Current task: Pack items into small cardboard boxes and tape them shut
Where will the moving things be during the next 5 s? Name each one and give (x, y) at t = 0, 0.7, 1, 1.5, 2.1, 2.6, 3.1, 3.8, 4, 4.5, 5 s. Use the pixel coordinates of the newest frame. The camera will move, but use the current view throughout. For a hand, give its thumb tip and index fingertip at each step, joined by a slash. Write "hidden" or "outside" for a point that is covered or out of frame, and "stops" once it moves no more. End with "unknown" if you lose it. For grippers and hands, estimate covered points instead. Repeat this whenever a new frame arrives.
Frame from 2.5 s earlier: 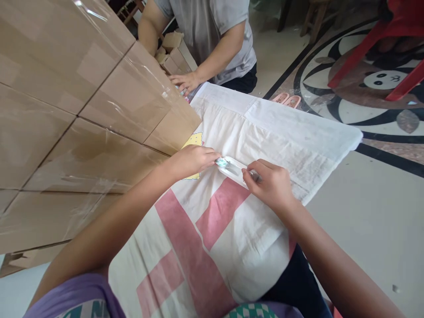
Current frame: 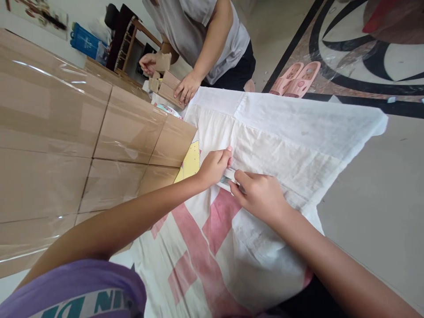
small clear tape roll with green-white core: (225, 180) (225, 180) (225, 180) (225, 180) (225, 180) (225, 180) (225, 180) (219, 173) (218, 171) (225, 167) (229, 167)
white tape dispenser: (229, 180) (226, 178) (224, 178) (225, 179) (228, 184) (222, 188) (228, 183) (225, 183) stops
left hand: (232, 147)/(230, 167) (196, 122)/(216, 138) (211, 139)/(216, 144) (201, 161)/(211, 157) (211, 183)/(217, 173) (202, 185)/(210, 176) (207, 180)/(218, 172) (204, 179)/(211, 170) stops
right hand: (233, 182)/(240, 186) (233, 181)/(238, 182) (233, 181)/(237, 182) (235, 183)/(238, 185) (239, 191)/(240, 187) (227, 195)/(230, 186) (229, 195)/(232, 186) (222, 183)/(229, 176) (219, 180)/(227, 172) (223, 173)/(233, 166) (224, 171)/(234, 166)

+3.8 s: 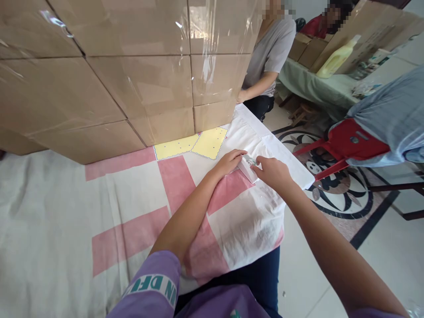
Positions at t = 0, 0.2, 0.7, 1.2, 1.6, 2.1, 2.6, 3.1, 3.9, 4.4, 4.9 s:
small clear tape roll with green-white core: (250, 160) (249, 158) (250, 160) (251, 162) (251, 163) (251, 163) (249, 161) (255, 165) (285, 166) stops
white tape dispenser: (248, 169) (249, 168) (251, 169) (253, 169) (252, 170) (252, 170) (253, 171) (256, 175) (254, 172) (247, 158) (249, 155)
left hand: (241, 156)/(249, 154) (240, 156)/(249, 154) (240, 156)/(248, 154) (243, 155)/(248, 155) (248, 156)/(249, 155) (249, 157)/(250, 155) (252, 161)/(253, 155) (256, 171)/(260, 175) (247, 173)/(268, 158) (244, 154)/(259, 149) (236, 155)/(252, 146)
right hand: (254, 166)/(256, 166) (252, 163)/(255, 163) (252, 161)/(257, 162) (252, 162)/(256, 163) (257, 163)/(261, 163) (273, 173)/(269, 176) (274, 178)/(270, 181) (271, 185)/(264, 176) (267, 196)/(260, 197) (282, 213)/(272, 216) (273, 217)/(270, 231)

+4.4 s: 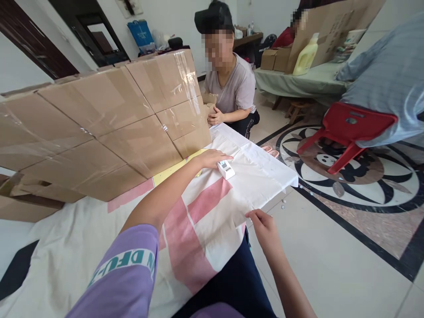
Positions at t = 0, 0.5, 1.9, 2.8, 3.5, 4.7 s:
small clear tape roll with green-white core: (224, 165) (224, 165) (224, 165) (217, 160) (220, 160) (224, 160)
left hand: (220, 167)/(233, 159) (212, 169)/(223, 159) (91, 294)/(94, 282) (178, 194)/(178, 187) (205, 183)/(208, 174) (204, 182)/(207, 174)
right hand: (250, 213)/(245, 218) (232, 217)/(235, 230) (115, 302)/(113, 301) (223, 158)/(218, 156) (223, 158)/(222, 160) (212, 159)/(216, 158)

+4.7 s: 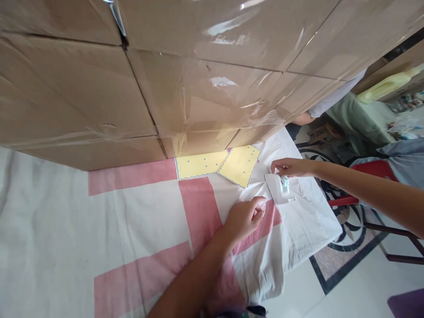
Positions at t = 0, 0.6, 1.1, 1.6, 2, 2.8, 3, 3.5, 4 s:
small clear tape roll with green-white core: (284, 184) (284, 184) (284, 184) (286, 186) (288, 186) (308, 234) (303, 249) (276, 248) (278, 242)
left hand: (261, 212)/(266, 201) (262, 213)/(267, 202) (262, 213)/(267, 202) (262, 214)/(265, 201) (247, 208)/(249, 197) (288, 239)/(285, 208) (329, 276)/(324, 260) (301, 271)/(301, 268) (284, 253)/(283, 254)
right hand: (274, 178)/(273, 176) (282, 175)/(297, 186) (302, 188)/(310, 196) (302, 193)/(295, 193) (311, 187)/(310, 194) (367, 255)/(365, 274) (381, 285)/(378, 306) (375, 285)/(375, 303) (326, 274)/(323, 253)

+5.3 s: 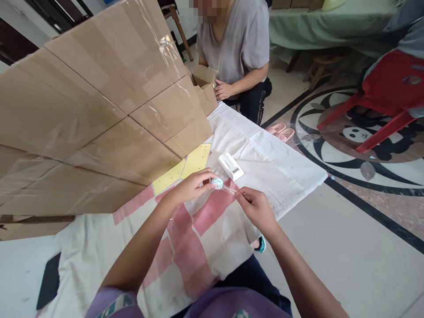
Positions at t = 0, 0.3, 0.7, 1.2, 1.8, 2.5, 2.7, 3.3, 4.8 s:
small clear tape roll with green-white core: (217, 183) (216, 167) (229, 164) (232, 164) (232, 168) (229, 163) stops
left hand: (216, 184)/(219, 183) (212, 166)/(217, 166) (225, 162)/(228, 162) (226, 159)/(224, 162) (227, 159)/(226, 163) (225, 155)/(223, 158) (225, 156)/(222, 158) (221, 158)/(220, 155) (228, 161)/(227, 158)
right hand: (236, 193)/(238, 203) (233, 180)/(234, 189) (243, 174)/(244, 180) (243, 173)/(244, 180) (243, 173)/(242, 178) (237, 173)/(239, 174) (235, 169)/(240, 166) (234, 167)/(237, 166) (234, 168)/(235, 169)

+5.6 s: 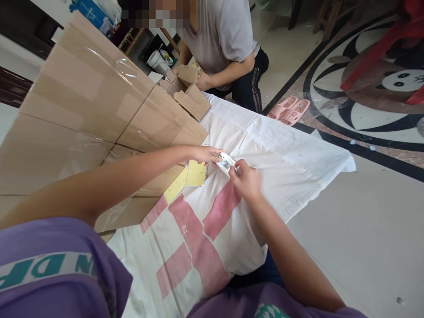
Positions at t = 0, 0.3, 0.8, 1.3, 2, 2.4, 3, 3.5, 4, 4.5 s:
white tape dispenser: (227, 164) (226, 164) (227, 166) (227, 167) (227, 165) (227, 167) (225, 168) (223, 171) stops
left hand: (223, 163)/(225, 157) (223, 161)/(224, 155) (229, 140)/(230, 155) (229, 140)/(230, 157) (228, 139)/(229, 156) (225, 139)/(228, 154) (207, 136)/(223, 149) (204, 148)/(222, 156) (211, 151)/(220, 152) (223, 169)/(225, 158)
right hand: (232, 167)/(234, 168) (232, 168)/(234, 168) (233, 167)/(232, 170) (232, 167)/(232, 168) (232, 166)/(231, 167) (231, 165)/(231, 167) (231, 166)/(233, 166) (233, 169)/(242, 171) (222, 173)/(237, 165) (227, 172)/(231, 167)

